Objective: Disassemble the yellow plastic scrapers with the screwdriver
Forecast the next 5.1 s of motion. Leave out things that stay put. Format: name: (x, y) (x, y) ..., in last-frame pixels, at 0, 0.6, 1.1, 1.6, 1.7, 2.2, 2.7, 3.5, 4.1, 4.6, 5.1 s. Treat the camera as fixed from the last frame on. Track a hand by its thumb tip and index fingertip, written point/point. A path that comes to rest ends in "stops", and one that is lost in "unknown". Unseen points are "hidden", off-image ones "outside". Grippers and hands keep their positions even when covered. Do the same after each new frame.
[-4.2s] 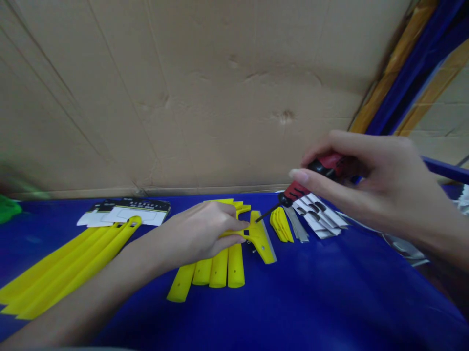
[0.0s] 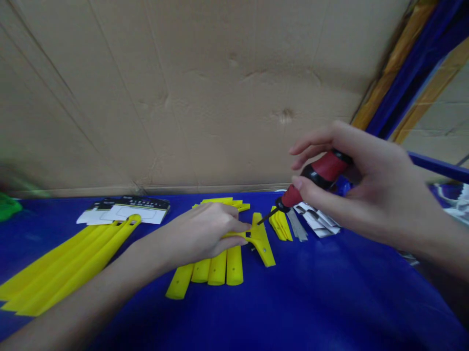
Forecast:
red and black screwdriver: (305, 183) (302, 182) (318, 170) (305, 178) (302, 181) (300, 184) (302, 181) (310, 173) (309, 171) (262, 192) (247, 202)
yellow scraper handle: (230, 234) (231, 236) (224, 229) (219, 220) (218, 220) (219, 219) (220, 222) (225, 221) (223, 215) (167, 251) (173, 256)
left hand: (244, 239)/(251, 232) (244, 239)/(250, 234) (241, 233)/(247, 224) (232, 221)/(239, 214) (231, 220)/(239, 213) (232, 221)/(239, 210) (232, 223)/(240, 214) (225, 219)/(241, 217) (230, 216)/(241, 210) (192, 212)/(195, 194) (191, 215)/(191, 215)
right hand: (295, 183)/(290, 159) (301, 185)/(291, 167) (315, 160)/(320, 148) (306, 176)/(302, 165) (302, 181)/(297, 171) (295, 182)/(296, 175) (297, 180)/(299, 172) (312, 167)/(312, 155) (310, 161)/(313, 155) (265, 182)/(283, 184) (252, 194)/(267, 198)

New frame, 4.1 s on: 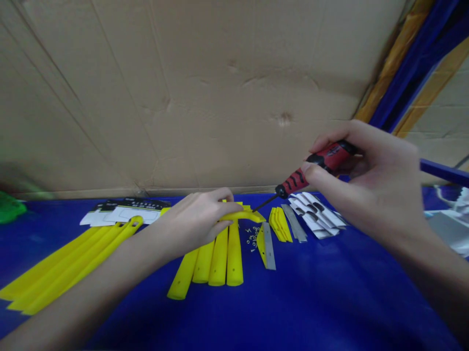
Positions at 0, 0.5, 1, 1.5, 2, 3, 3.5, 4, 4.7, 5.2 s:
red and black screwdriver: (306, 174) (261, 194) (247, 203) (269, 203) (313, 221) (316, 219) (340, 208) (339, 208) stops
yellow scraper handle: (224, 216) (168, 252) (174, 257) (191, 232) stops
metal scraper blade: (269, 246) (269, 246) (269, 246) (269, 246) (269, 246) (269, 242) (291, 224) hidden hidden hidden
yellow blade clamp plate: (261, 244) (261, 244) (261, 244) (261, 244) (261, 244) (261, 244) (261, 244) (261, 244) (266, 246) (271, 250)
left hand: (230, 218)/(241, 212) (193, 214)/(196, 196) (192, 217)/(192, 217) (211, 217)/(214, 222) (270, 281)/(270, 234) (266, 262)/(270, 224) (294, 241)/(292, 214) (290, 251)/(286, 216) (269, 264)/(267, 239) (267, 258)/(266, 258)
right hand: (307, 164)/(310, 158) (264, 184)/(282, 186) (251, 197)/(266, 200) (274, 196)/(273, 199) (296, 221)/(293, 211) (300, 220)/(297, 210) (321, 205)/(322, 198) (321, 205)/(320, 199) stops

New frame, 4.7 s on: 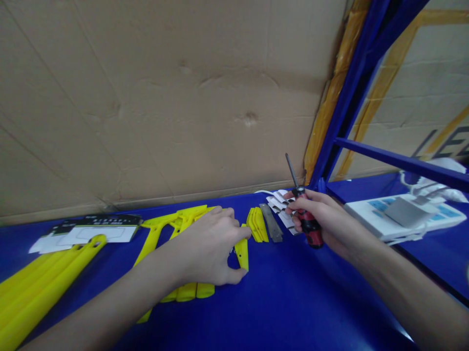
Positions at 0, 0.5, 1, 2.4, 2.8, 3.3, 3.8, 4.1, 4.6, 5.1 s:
yellow blade clamp plate: (242, 251) (246, 254) hidden (255, 216) (260, 225) hidden hidden hidden hidden hidden
left hand: (243, 270)/(242, 243) (241, 263)/(240, 263) unknown

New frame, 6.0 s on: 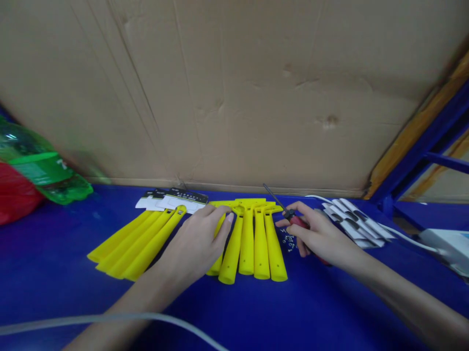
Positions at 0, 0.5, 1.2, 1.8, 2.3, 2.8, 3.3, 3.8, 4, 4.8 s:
red and black screwdriver: (295, 221) (288, 215) (284, 212) (290, 216) (280, 235) (302, 231) (349, 225) (378, 225) (375, 225) (392, 223)
yellow scraper handle: (219, 237) (222, 236) (214, 238) (217, 253) (221, 260) stops
yellow plastic scraper: (158, 241) (158, 241) (158, 241) (158, 241) (185, 214) (220, 207) (282, 221) (305, 228) (305, 231) (315, 216)
black and white cardboard sleeve: (184, 202) (184, 202) (184, 202) (184, 202) (190, 204) (245, 186) (317, 222) (330, 243) (331, 247) (315, 223)
left hand: (231, 215)/(234, 214) (232, 226)/(233, 225) (215, 235)/(224, 228) (223, 214)/(227, 217) (176, 224)/(192, 209) (218, 213)/(229, 207) (279, 228)/(291, 221) (305, 246)/(326, 218) (309, 273)/(324, 222) (306, 248)/(319, 206)
right hand: (285, 227)/(284, 215) (280, 226)/(279, 209) (284, 221)/(276, 208) (277, 221)/(276, 209) (262, 227)/(264, 218) (277, 211)/(285, 222) (331, 198)/(345, 229) (342, 229)/(339, 215) (340, 231)/(338, 218) (356, 220)/(343, 212)

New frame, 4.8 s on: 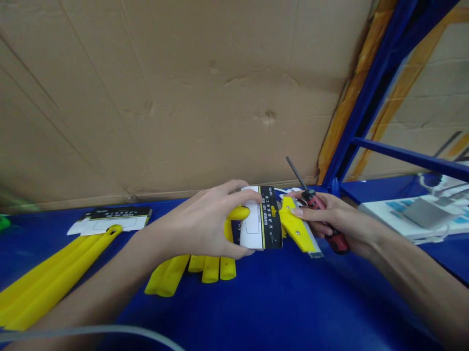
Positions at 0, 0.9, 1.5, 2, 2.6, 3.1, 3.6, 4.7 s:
red and black screwdriver: (317, 208) (364, 190) (399, 176) (395, 177) (365, 183) (314, 207) (290, 214) hidden
yellow plastic scraper: (253, 213) (309, 173) (347, 146) (345, 150) (315, 168) (258, 223) (230, 236) (209, 215)
black and white cardboard sleeve: (262, 218) (251, 196) (323, 181) (331, 209) hidden hidden hidden hidden
left hand: (248, 246)/(260, 201) (248, 225)/(248, 189) (335, 202)/(317, 178) (343, 226)/(322, 209) (295, 186)/(285, 196) (260, 234)/(250, 227) (234, 242)/(230, 236) (234, 219)/(230, 211)

